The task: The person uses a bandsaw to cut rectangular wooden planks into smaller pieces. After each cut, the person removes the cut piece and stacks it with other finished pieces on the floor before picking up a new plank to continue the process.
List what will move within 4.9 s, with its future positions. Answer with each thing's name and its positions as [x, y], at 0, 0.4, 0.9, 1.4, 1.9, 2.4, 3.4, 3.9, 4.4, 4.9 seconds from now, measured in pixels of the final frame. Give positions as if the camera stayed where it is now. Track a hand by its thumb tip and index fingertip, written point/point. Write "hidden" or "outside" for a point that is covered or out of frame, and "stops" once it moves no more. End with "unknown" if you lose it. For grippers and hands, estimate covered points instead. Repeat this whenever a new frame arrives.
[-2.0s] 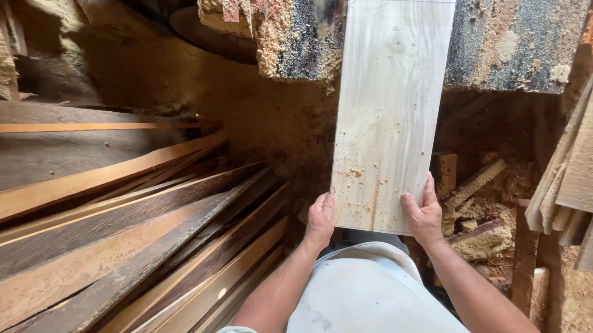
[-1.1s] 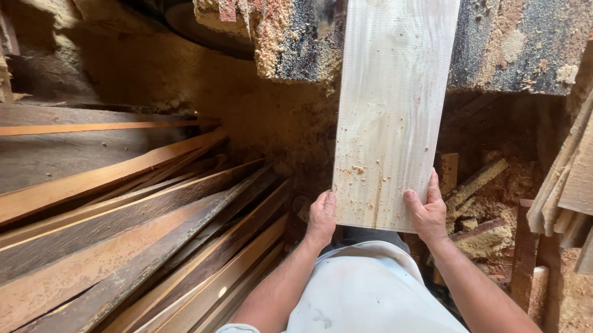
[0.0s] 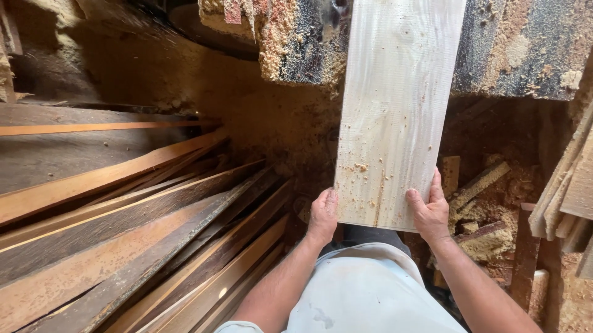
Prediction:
pale rectangular wooden plank: [397, 104] [398, 99] [398, 91] [399, 82] [399, 73] [400, 64] [406, 38] [409, 12] [408, 10] [408, 7]
left hand: [335, 190]/[342, 187] [334, 186]/[342, 183] [334, 179]/[342, 177] [334, 171]/[341, 170] [334, 162]/[342, 161] [335, 152]/[343, 152] [338, 126]/[345, 127] [341, 105]/[347, 107] stops
right hand: [411, 189]/[437, 165] [412, 185]/[437, 161] [412, 178]/[438, 153] [413, 169]/[439, 145] [414, 159]/[440, 135] [416, 149]/[441, 124] [420, 120]/[448, 95] [424, 98]/[449, 72] stops

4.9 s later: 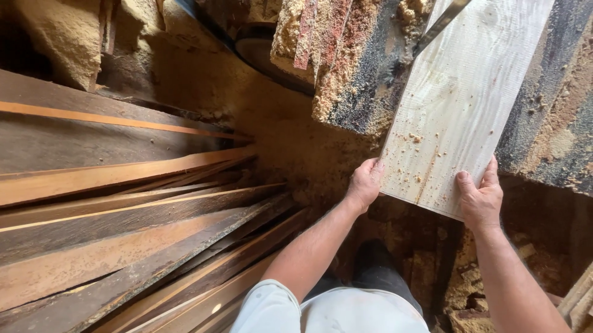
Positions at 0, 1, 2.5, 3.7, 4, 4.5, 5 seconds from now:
pale rectangular wooden plank: [462, 91] [464, 82] [472, 63] [483, 39] [486, 32] [492, 16] [497, 6]
left hand: [381, 164]/[384, 159] [383, 192]/[372, 166] [390, 170]/[380, 146] [399, 148]/[389, 124] [400, 142]/[391, 119] [406, 125]/[395, 107] [410, 115]/[398, 99]
right hand: [462, 172]/[492, 153] [412, 209]/[442, 163] [421, 186]/[451, 143] [431, 164]/[461, 118] [434, 159]/[464, 113] [442, 143]/[471, 95] [444, 131]/[476, 82]

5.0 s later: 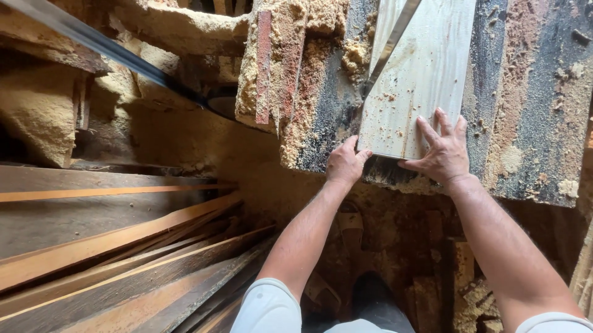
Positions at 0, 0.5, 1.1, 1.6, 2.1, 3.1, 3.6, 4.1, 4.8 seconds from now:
pale rectangular wooden plank: [421, 56] [422, 44] [424, 32] [425, 24] [425, 16] [435, 8] [455, 126] [433, 198] [438, 172]
left hand: [369, 153]/[357, 139] [372, 141]/[359, 129] [373, 133]/[358, 127] [369, 139]/[355, 130] [369, 139]/[356, 130] [455, 122]/[433, 88] [422, 244]/[409, 204] [360, 301]/[348, 265] [375, 269]/[342, 236]
right hand: [402, 165]/[420, 118] [405, 154]/[421, 107] [405, 138]/[424, 91] [405, 129]/[424, 82] [405, 121]/[426, 75] [490, 82]/[504, 83] [492, 218]/[500, 216] [382, 271]/[396, 269] [508, 179]/[521, 189]

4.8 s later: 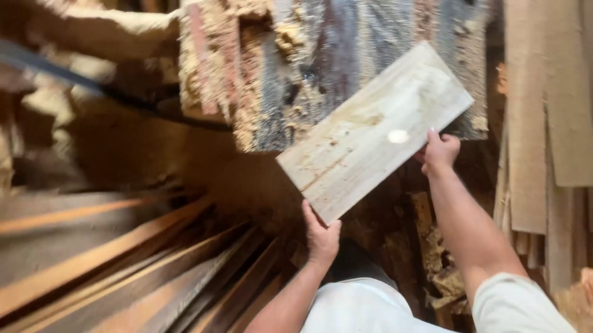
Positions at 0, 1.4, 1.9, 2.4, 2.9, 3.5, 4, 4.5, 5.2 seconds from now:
pale rectangular wooden plank: [375, 131] [398, 136] [394, 137] [386, 141] [386, 135] stops
right hand: [432, 127]/[444, 134] [469, 162]/[487, 160] [470, 160]/[491, 162] [444, 179]/[456, 179] [403, 279]/[401, 279] [400, 262]/[400, 257] [408, 269]/[406, 264] [405, 262]/[407, 259] [446, 203]/[436, 202]

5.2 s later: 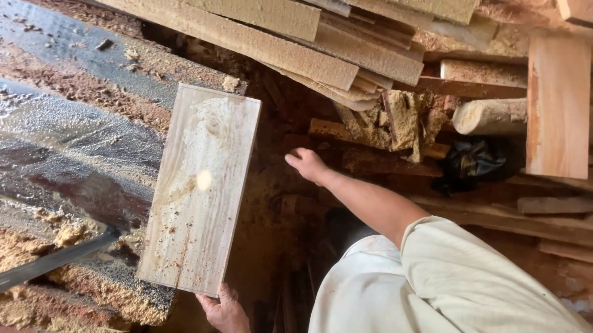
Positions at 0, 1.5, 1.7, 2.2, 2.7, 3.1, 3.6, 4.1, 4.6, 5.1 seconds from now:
pale rectangular wooden plank: [200, 188] [183, 182] [181, 179] [176, 179] [177, 175] [172, 179] [171, 178] [171, 172] [167, 166] [163, 159]
left hand: [222, 285]/[195, 286] [208, 269]/[167, 279] [203, 268]/[162, 279] [200, 267]/[161, 278] [198, 266]/[159, 277] [197, 266]/[158, 277] [196, 264]/[158, 275] [192, 263]/[154, 274] [187, 259]/[149, 270] [180, 257]/[143, 267]
right hand: [286, 157]/[287, 158] [238, 123]/[242, 112] [236, 118]/[241, 105] [229, 117]/[231, 110] [232, 110]/[235, 100] [224, 118]/[226, 109] [224, 117]/[227, 107] [228, 108]/[233, 94] [223, 97]/[228, 93] [218, 87]/[226, 80]

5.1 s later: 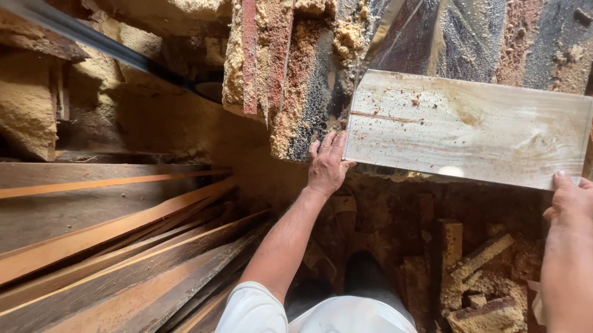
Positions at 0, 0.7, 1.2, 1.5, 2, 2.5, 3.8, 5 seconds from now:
pale rectangular wooden plank: [469, 130] [472, 115] [470, 114] [473, 108] [475, 101] [485, 88] [489, 67] [480, 97]
left hand: [353, 165]/[342, 133] [357, 151]/[346, 119] [358, 147]/[347, 117] [357, 143]/[345, 114] [359, 136]/[347, 108] [363, 125]/[349, 106] [386, 102]/[392, 111] [442, 163]/[438, 154]
right hand: [562, 171]/[571, 178] [566, 158]/[582, 163] [562, 156]/[580, 163] [565, 149]/[574, 159] [571, 137]/[581, 147] [574, 123]/[589, 134] [577, 105]/outside [544, 175]/[549, 187]

